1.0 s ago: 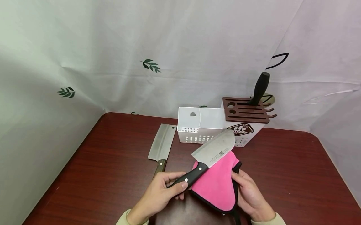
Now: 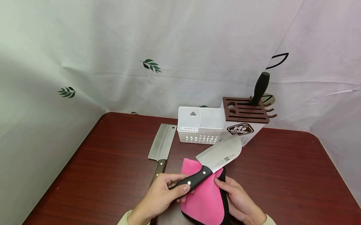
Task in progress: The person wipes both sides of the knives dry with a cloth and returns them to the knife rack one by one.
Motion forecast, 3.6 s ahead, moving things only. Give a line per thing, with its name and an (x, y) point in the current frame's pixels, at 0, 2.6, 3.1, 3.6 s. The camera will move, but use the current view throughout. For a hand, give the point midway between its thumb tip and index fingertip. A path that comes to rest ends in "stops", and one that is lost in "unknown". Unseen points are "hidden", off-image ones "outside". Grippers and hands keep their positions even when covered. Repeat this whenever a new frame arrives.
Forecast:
pink cloth with black trim: (205, 196) (241, 174) (235, 176) (229, 179)
right hand: (210, 182) (250, 161) unknown

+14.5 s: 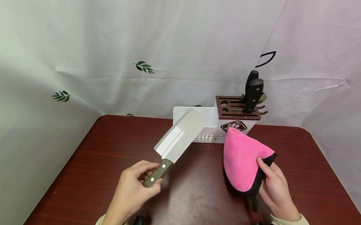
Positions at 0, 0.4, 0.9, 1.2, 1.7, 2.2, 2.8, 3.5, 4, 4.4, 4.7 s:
wooden-handled cleaver: (175, 144) (191, 155) (199, 162) (202, 166) (203, 168) (202, 169) (208, 163) (211, 159) (206, 168) stops
pink cloth with black trim: (245, 160) (252, 156) (246, 157) (246, 153) (239, 161) (228, 169) (212, 174) (205, 179) (216, 171) (230, 162) (240, 158)
left hand: (157, 177) (167, 185) (175, 190) (178, 192) (181, 195) (183, 195) (183, 194) (183, 197) (183, 194) stops
right hand: (255, 155) (258, 155) (249, 159) (240, 162) (228, 170) (213, 183) (204, 186) (194, 194) (205, 183) (219, 171) (230, 164)

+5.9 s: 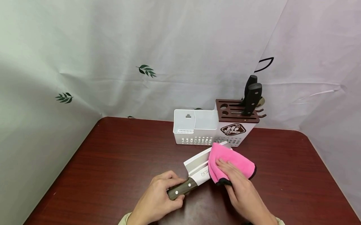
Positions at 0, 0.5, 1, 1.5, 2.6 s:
pink cloth with black trim: (230, 164) (219, 170) (214, 175) (211, 177) (233, 163)
right hand: (219, 174) (210, 183) (208, 187) (204, 190) (225, 173)

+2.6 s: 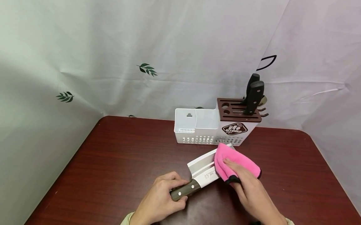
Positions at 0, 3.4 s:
pink cloth with black trim: (235, 163) (218, 198)
right hand: (226, 173) (224, 180)

